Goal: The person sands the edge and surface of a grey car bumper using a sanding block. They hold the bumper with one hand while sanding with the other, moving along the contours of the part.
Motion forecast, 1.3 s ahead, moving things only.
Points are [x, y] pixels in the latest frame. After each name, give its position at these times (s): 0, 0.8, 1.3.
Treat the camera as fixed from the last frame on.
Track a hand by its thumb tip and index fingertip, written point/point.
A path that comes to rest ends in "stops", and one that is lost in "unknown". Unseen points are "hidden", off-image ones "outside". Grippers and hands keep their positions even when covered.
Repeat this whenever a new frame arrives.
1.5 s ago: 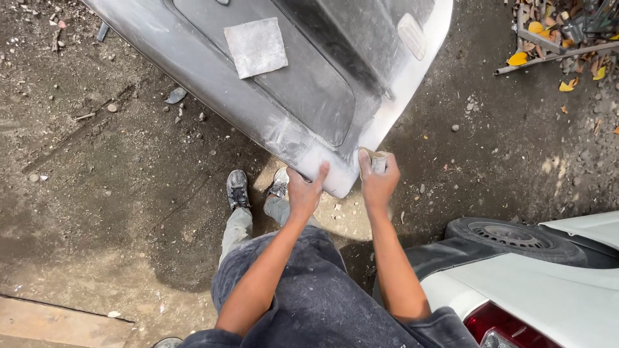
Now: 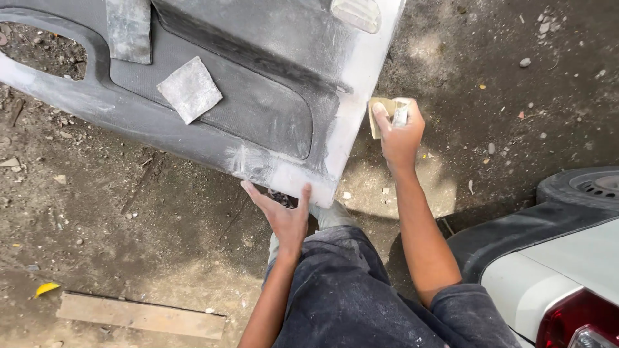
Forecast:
small tan sanding block with sandpaper: [389, 116] [371, 204] [363, 236]
left hand: [309, 186]/[251, 179] [364, 227]/[353, 184] [348, 181]/[358, 151]
right hand: [377, 108]/[385, 111] [360, 199]/[362, 201] [356, 229]/[368, 223]

